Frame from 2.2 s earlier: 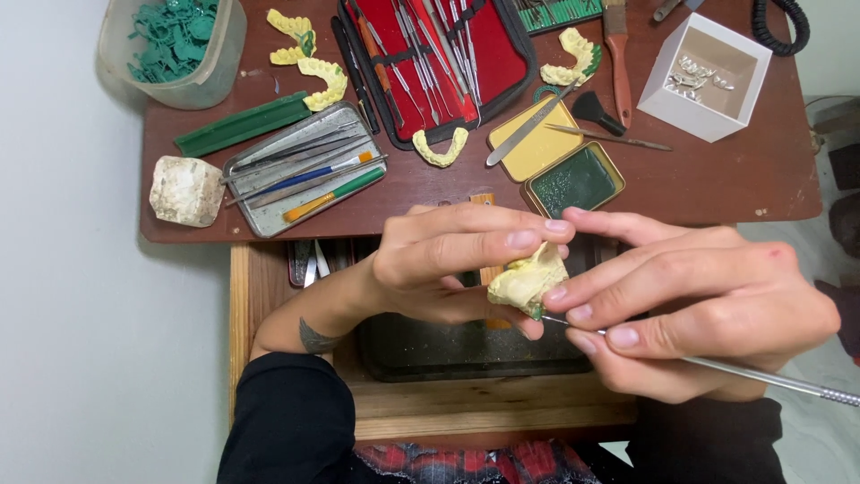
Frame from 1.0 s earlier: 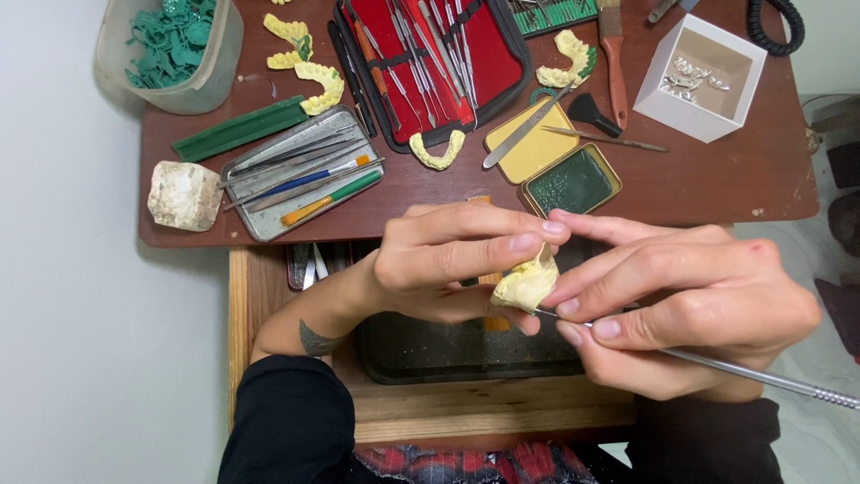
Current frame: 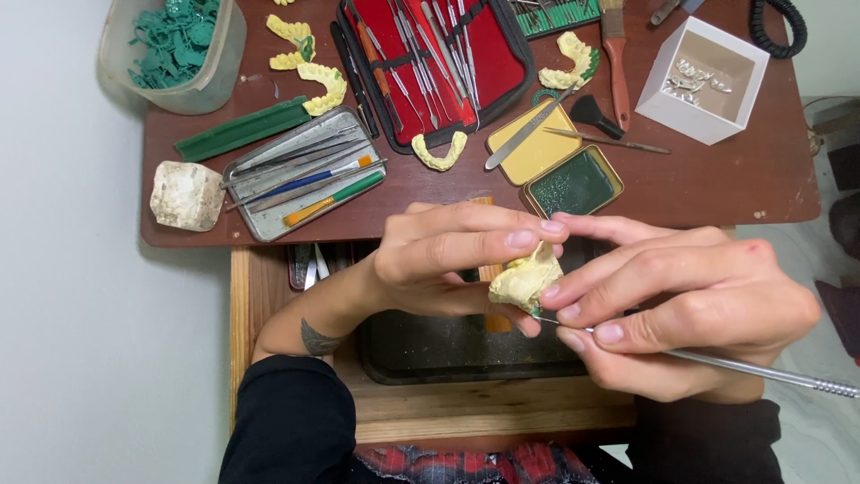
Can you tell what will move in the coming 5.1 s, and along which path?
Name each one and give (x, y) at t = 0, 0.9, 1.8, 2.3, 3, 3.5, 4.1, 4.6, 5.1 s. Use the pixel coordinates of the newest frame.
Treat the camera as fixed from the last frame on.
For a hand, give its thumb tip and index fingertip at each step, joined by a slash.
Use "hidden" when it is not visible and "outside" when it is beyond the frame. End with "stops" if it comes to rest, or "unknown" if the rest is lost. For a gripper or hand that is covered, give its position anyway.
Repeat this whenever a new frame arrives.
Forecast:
steel wax carving tool: (709, 360) (717, 364) (722, 365) (713, 365) (709, 366) (702, 365) (676, 380) (679, 378) (681, 371)
small green wax tooth cap: (533, 308) (542, 312) (533, 316) (527, 318) (530, 316) (529, 315) (516, 330) stops
left hand: (538, 329)/(527, 240) (543, 325)/(532, 254) (537, 299)/(529, 264) (526, 337)/(500, 253) (528, 333)/(494, 264) (530, 334)/(502, 261) (503, 353)/(511, 242) (506, 355)/(520, 247) (511, 351)/(523, 246)
right hand: (558, 338)/(605, 344) (563, 324)/(608, 337) (564, 324)/(606, 337) (566, 356)/(608, 353) (552, 340)/(598, 343) (547, 335)/(595, 346) (549, 375)/(576, 374) (533, 368)/(572, 373) (529, 346)/(571, 357)

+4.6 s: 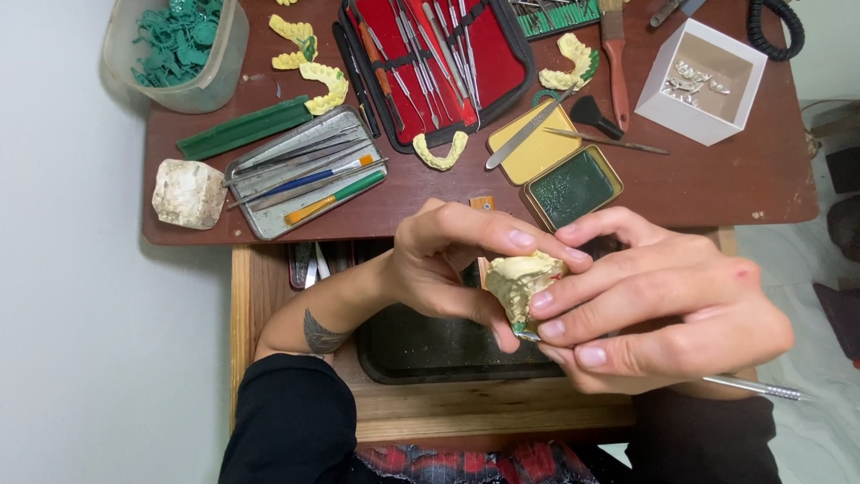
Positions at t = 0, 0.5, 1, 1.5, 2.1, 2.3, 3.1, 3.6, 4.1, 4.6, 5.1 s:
steel wax carving tool: (679, 372) (681, 366) (677, 362) (687, 353) (697, 352) (698, 353) (714, 375) (700, 362) (703, 359) (701, 368) (704, 365)
small green wax tooth cap: (520, 328) (522, 324) (523, 322) (529, 312) stops
left hand: (507, 351)/(522, 243) (512, 347)/(524, 242) (511, 345)/(524, 244) (525, 337)/(498, 246) (532, 333)/(501, 262) (530, 335)/(503, 264) (528, 327)/(477, 267) (527, 327)/(475, 268) (528, 325)/(476, 263) (529, 331)/(486, 269) (527, 331)/(488, 268)
right hand: (534, 365)/(573, 368) (530, 343)/(572, 352) (521, 337)/(577, 350) (547, 334)/(595, 338) (562, 324)/(605, 334) (558, 324)/(607, 334) (565, 340)/(602, 345) (546, 314)/(592, 334) (550, 313)/(593, 331) (549, 334)/(587, 349) (554, 334)/(589, 347)

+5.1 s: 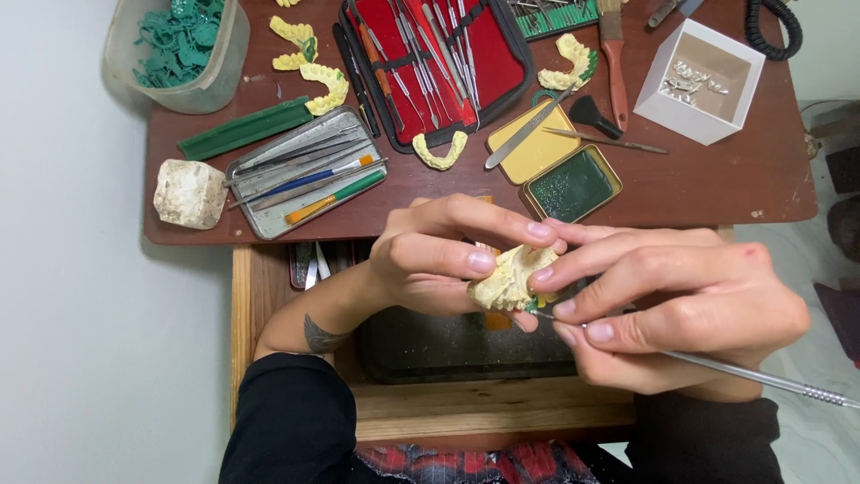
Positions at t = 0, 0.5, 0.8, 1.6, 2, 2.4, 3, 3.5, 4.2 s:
yellow plaster dental cast with thick base: (512, 278) (515, 279) (515, 278) (507, 278) (485, 300) (499, 330) (503, 338) (497, 330) (487, 306)
steel wax carving tool: (701, 362) (707, 356) (703, 356) (698, 358) (689, 363) (672, 385) (672, 383) (672, 379) (690, 336)
left hand: (525, 329)/(486, 266) (526, 331)/(491, 262) (527, 327)/(492, 260) (522, 326)/(466, 261) (531, 314)/(430, 335) (474, 361)/(472, 384) (470, 379)/(486, 390) (467, 359)/(471, 384) (547, 314)/(444, 344)
right hand: (552, 332)/(587, 344) (553, 325)/(602, 335) (546, 326)/(598, 338) (542, 316)/(589, 334) (566, 323)/(603, 337) (543, 335)/(585, 350) (539, 326)/(577, 350) (537, 323)/(582, 347) (578, 314)/(627, 311)

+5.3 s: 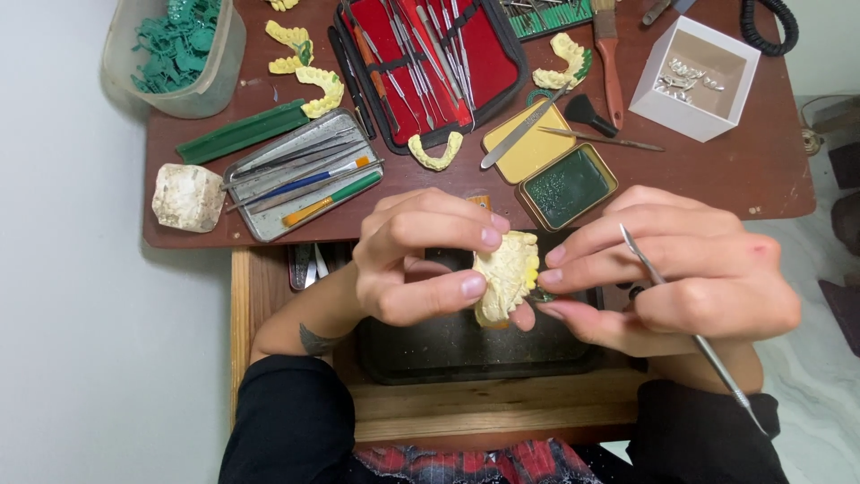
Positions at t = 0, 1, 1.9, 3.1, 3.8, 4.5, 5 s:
yellow plaster dental cast with thick base: (507, 276) (453, 193) (427, 181) stops
steel wax carving tool: (696, 333) (725, 333) (651, 315) (659, 345) (676, 367) stops
small green wax tooth cap: (540, 296) (557, 319) (511, 268) (504, 290) (511, 301) (512, 300) (514, 309)
yellow U-shaped dental arch model: (435, 160) (453, 147) (433, 149) stops
left hand: (523, 315)/(474, 284) (415, 196)/(424, 213) (526, 292)/(507, 256) (516, 316)/(486, 282) (521, 329)/(500, 304) (519, 325)/(502, 303) (516, 336)/(499, 306)
right hand: (538, 308)/(630, 308) (548, 334)/(687, 329) (539, 287)/(624, 310) (552, 334)/(576, 327) (565, 342)/(577, 341) (568, 339)/(575, 336) (571, 356)/(577, 349)

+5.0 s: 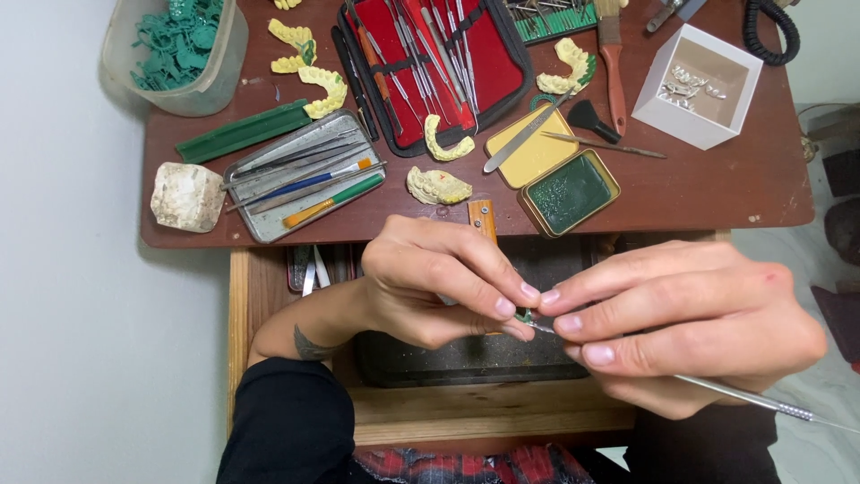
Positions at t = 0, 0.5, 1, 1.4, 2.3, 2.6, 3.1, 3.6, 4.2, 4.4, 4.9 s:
right hand: (582, 364)/(588, 358) (579, 346)/(590, 342) (581, 361)/(587, 355) (582, 355)/(585, 348) (580, 361)/(586, 354) (579, 352)/(589, 348) (582, 357)/(590, 351) (580, 339)/(599, 340) (576, 351)/(599, 349) stops

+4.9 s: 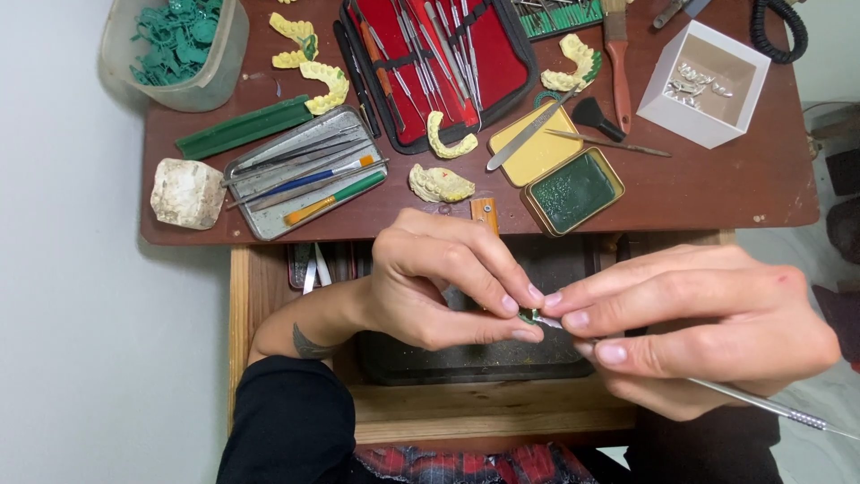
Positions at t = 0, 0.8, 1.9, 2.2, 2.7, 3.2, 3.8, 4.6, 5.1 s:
steel wax carving tool: (696, 379) (700, 383) (693, 388) (695, 372) (692, 374) (676, 402) (682, 405) (677, 405) (671, 403)
left hand: (538, 342)/(509, 313) (540, 343)/(516, 320) (538, 342)/(510, 317) (538, 334)/(508, 314) (542, 333)/(515, 304) (542, 329)/(529, 292) (537, 329)/(521, 277) stops
right hand: (581, 356)/(600, 356) (587, 347)/(600, 352) (584, 372)/(594, 364) (577, 344)/(597, 344) (573, 348)/(593, 347) (569, 362)/(596, 360) (568, 363)/(593, 357) (569, 357)/(594, 357) (561, 356)/(591, 356)

